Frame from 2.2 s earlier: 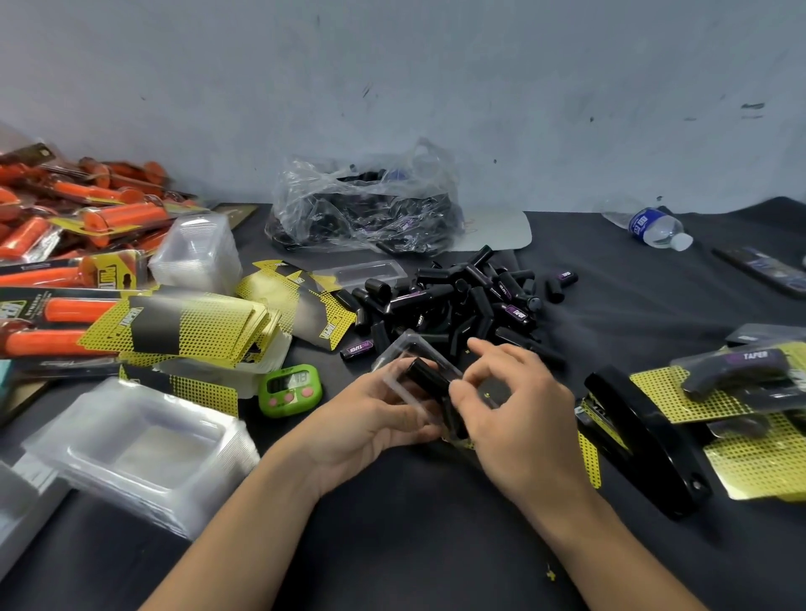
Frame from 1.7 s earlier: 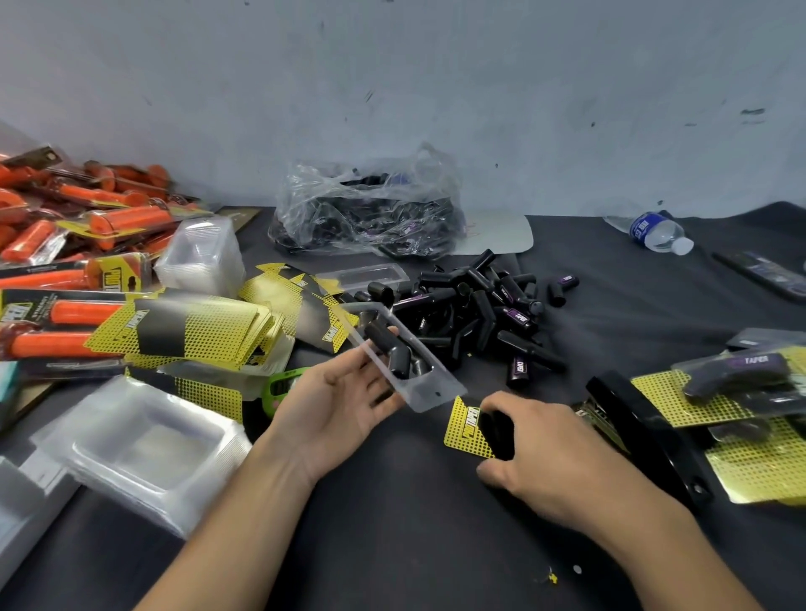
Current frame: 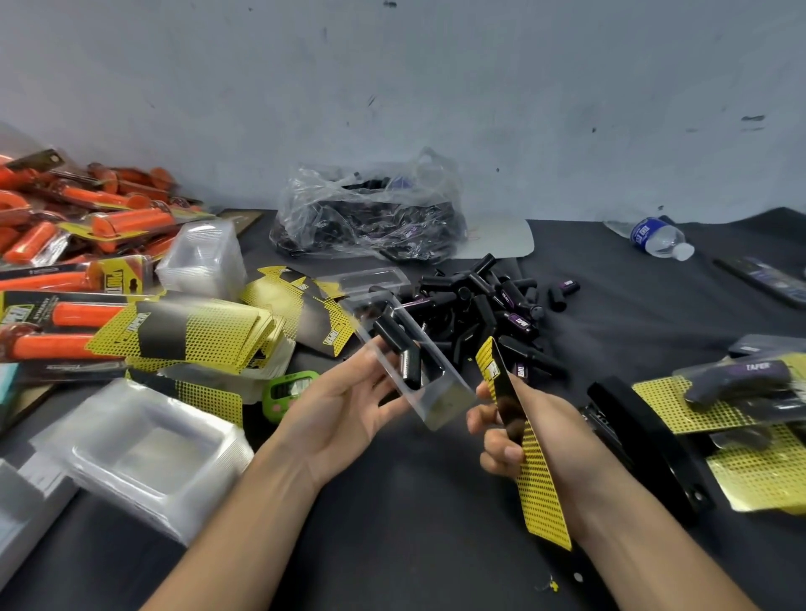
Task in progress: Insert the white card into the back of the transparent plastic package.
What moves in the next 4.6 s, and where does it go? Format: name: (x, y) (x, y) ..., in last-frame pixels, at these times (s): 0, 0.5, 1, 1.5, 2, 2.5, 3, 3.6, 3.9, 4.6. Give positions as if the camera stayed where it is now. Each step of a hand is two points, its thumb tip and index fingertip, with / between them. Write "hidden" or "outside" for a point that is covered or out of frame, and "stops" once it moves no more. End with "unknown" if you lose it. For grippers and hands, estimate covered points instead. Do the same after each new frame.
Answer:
clear plastic blister shell: (409, 359) (414, 359) (419, 365) (421, 353) (434, 357) (428, 361) stops
black angled tool with purple label: (404, 348) (409, 347) (421, 355) (423, 351) (436, 353) (427, 361) stops
yellow and black card with white back: (524, 443) (527, 462) (531, 481) (488, 462) (480, 468) (481, 472) (489, 475) (487, 477) (496, 469) (480, 476)
left hand: (388, 350)/(413, 333) (393, 354)/(407, 340) (405, 359)/(427, 335) (411, 360)/(431, 340) (412, 388)/(428, 396) (405, 394)/(418, 388) (409, 402)/(427, 398) (412, 397)/(418, 386) (406, 404)/(428, 394) (419, 415)/(416, 378)

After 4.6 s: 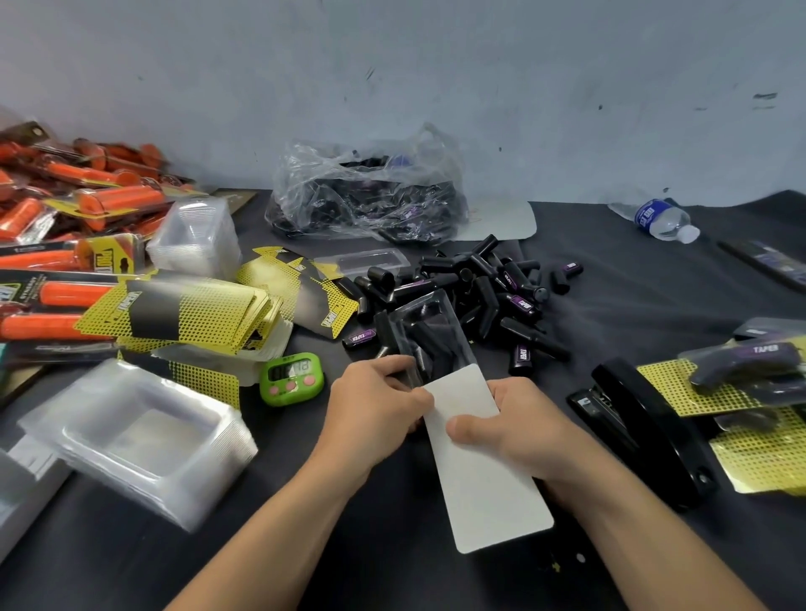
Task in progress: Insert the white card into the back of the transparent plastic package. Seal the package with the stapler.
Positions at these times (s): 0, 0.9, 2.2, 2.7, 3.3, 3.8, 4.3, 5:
clear plastic blister shell: (435, 346) (452, 338) hidden (442, 359) (387, 381) (402, 366) (398, 367) (376, 354)
black angled tool with purple label: (431, 346) (447, 336) hidden hidden (390, 382) (400, 365) (396, 363) (375, 349)
yellow and black card with white back: (484, 459) (473, 435) (430, 400) (437, 365) (388, 397) (405, 375) (401, 377) (380, 365)
black stapler: (645, 431) (645, 431) (645, 431) (645, 431) (645, 431) (645, 431) (645, 431) (494, 419)
left hand: (420, 397)/(417, 360) (440, 411)/(432, 341) (392, 343)/(395, 324) (439, 348)/(402, 317) (389, 351)/(411, 328) (413, 348)/(432, 329) (410, 357)/(424, 328) (389, 341)/(396, 316)
right hand: (451, 430)/(439, 421) (447, 394)/(452, 418) (450, 416)/(470, 460) (449, 410)/(492, 440) (413, 418)/(451, 415) (431, 415)/(424, 424) (479, 399)/(473, 376) (481, 444)/(503, 399)

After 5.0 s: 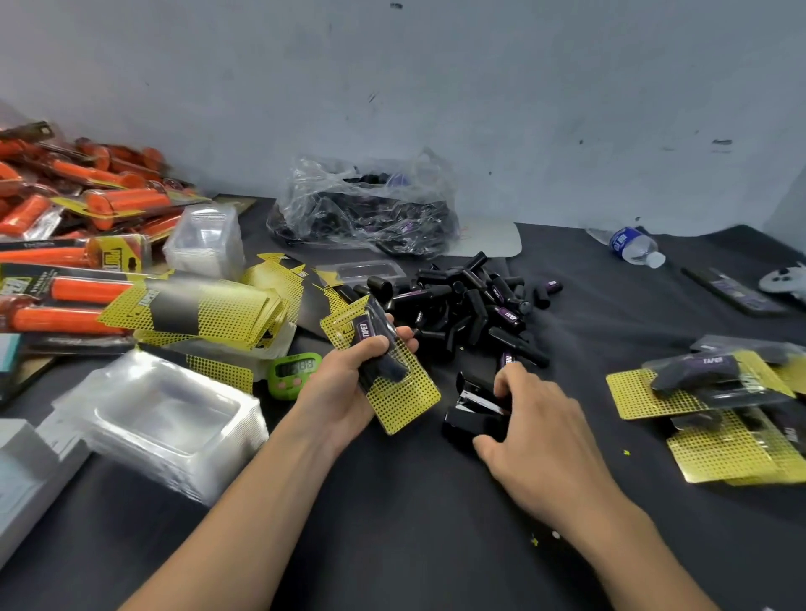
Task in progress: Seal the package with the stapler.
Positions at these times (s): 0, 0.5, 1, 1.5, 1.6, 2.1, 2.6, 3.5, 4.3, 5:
clear plastic blister shell: (379, 355) (373, 339) (389, 340) (386, 342) (387, 343) (389, 343) (370, 344) (413, 371) (430, 362) (411, 374)
black angled tool with purple label: (378, 350) (366, 332) (385, 339) (382, 342) (383, 343) (386, 342) (367, 341) (413, 371) (424, 362) (400, 380)
yellow and black card with white back: (382, 365) (377, 346) (393, 347) (392, 349) (391, 350) (394, 350) (371, 351) (416, 378) (432, 368) (417, 382)
black stapler: (485, 413) (452, 418) (444, 430) (445, 426) (445, 426) (447, 423) (479, 420) (529, 397) stops
left hand: (392, 344)/(397, 322) (371, 322)/(381, 296) (390, 333)/(405, 299) (392, 334)/(405, 301) (393, 335)/(406, 301) (396, 335)/(409, 302) (378, 326)/(387, 304) (428, 355)/(446, 336) (413, 343)/(424, 341) (367, 324)/(384, 328)
right hand: (472, 437)/(492, 397) (428, 450)/(433, 401) (412, 451)/(418, 405) (413, 443)/(420, 400) (415, 440)/(420, 400) (418, 428)/(423, 408) (439, 410)/(439, 403) (421, 421)/(417, 434) (444, 408)/(429, 420) (437, 421)/(429, 423)

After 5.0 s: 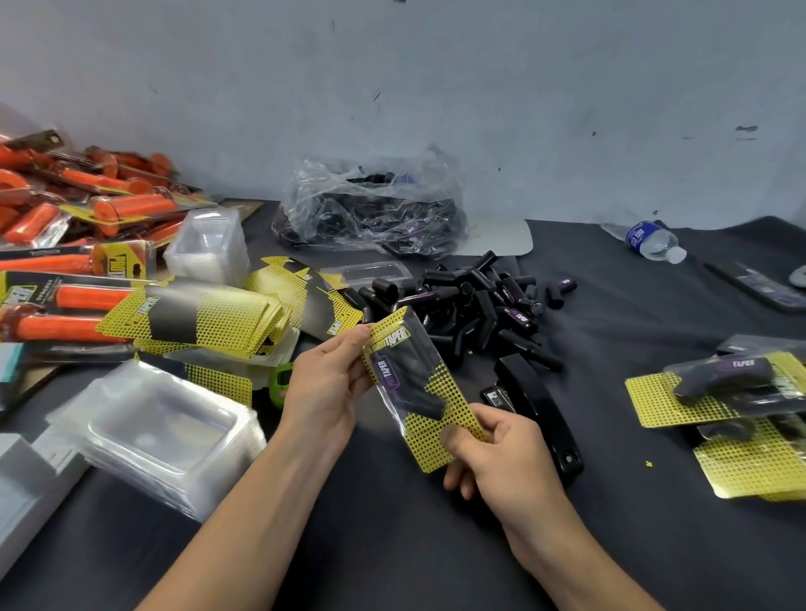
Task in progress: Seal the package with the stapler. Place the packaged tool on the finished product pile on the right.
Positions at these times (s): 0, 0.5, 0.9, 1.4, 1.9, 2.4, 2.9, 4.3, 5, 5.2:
clear plastic blister shell: (416, 380) (416, 372) (414, 373) (430, 372) (428, 373) (466, 380) (767, 465) hidden hidden hidden
black angled tool with purple label: (404, 387) (404, 376) (402, 376) (418, 369) (414, 379) (451, 392) (767, 463) hidden hidden hidden
yellow and black card with white back: (422, 389) (420, 377) (421, 380) (435, 378) (435, 378) (477, 388) (775, 473) hidden hidden hidden
clear plastic blister shell: hidden hidden hidden hidden hidden hidden hidden (155, 413) (140, 337) (139, 330)
left hand: (369, 329)/(386, 332) (360, 327)/(374, 327) (356, 332)/(371, 331) (379, 344)/(401, 354) (409, 349)/(404, 337) (424, 337)/(423, 321) (687, 389)/(721, 404) (93, 372)/(114, 340) (109, 372)/(95, 305) (88, 302)/(62, 251)
right hand: (443, 430)/(435, 433) (453, 428)/(446, 407) (445, 421)/(442, 440) (450, 430)/(441, 429) (458, 419)/(445, 414) (514, 424)/(500, 415) outside (178, 389)/(187, 387) (181, 380)/(184, 355) (195, 350)/(188, 347)

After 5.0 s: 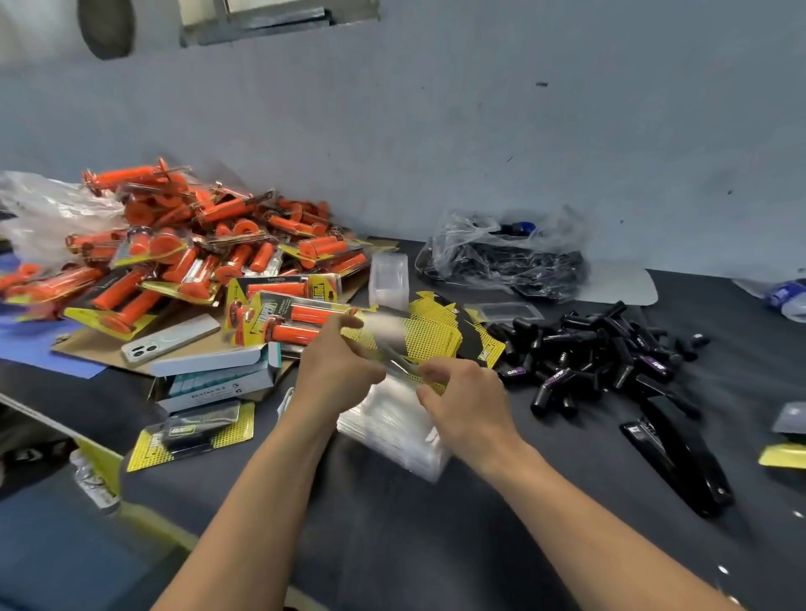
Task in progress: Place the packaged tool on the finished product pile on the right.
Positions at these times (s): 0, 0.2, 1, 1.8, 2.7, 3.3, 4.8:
clear plastic blister shell: (393, 353) (410, 350) (590, 432) (583, 435) (560, 432) (570, 430) (578, 449)
black angled tool with purple label: hidden hidden hidden hidden (538, 396) (615, 402) (688, 385)
left hand: (376, 373)/(368, 329) (398, 332)/(375, 298) (521, 403)/(542, 419) (556, 454)/(545, 395) (557, 433)/(547, 397) (577, 447)/(551, 384) (523, 427)/(535, 401)
right hand: (419, 384)/(415, 367) (433, 366)/(433, 363) (639, 443)/(648, 449) (645, 476)/(641, 483) (557, 386)/(533, 371) (606, 417)/(612, 391) (683, 393)/(682, 379)

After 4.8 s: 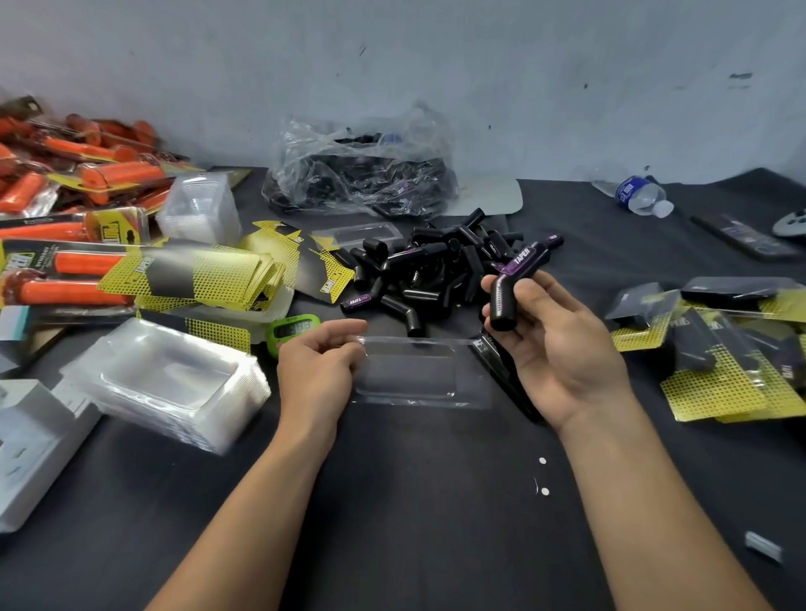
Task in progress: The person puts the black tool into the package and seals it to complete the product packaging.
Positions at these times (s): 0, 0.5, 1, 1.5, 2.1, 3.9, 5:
clear plastic blister shell: (418, 372) (397, 377) (396, 379) (390, 345) (395, 344) hidden (377, 310)
black angled tool with purple label: (514, 277) (410, 368) (412, 375) (419, 340) (403, 336) hidden (388, 315)
yellow and black card with white back: hidden hidden hidden hidden hidden (211, 226) (411, 409)
left hand: (358, 359)/(367, 326) (368, 354)/(378, 329) (373, 360)/(383, 338) (357, 337)/(386, 310) (405, 365)/(418, 317) (367, 336)/(381, 327) (361, 313)/(379, 301)
right hand: (511, 288)/(508, 272) (410, 371)/(406, 353) (426, 376)/(427, 361) (419, 353)/(421, 340) (399, 344)/(425, 336) (271, 217)/(256, 221) (404, 369)/(452, 287)

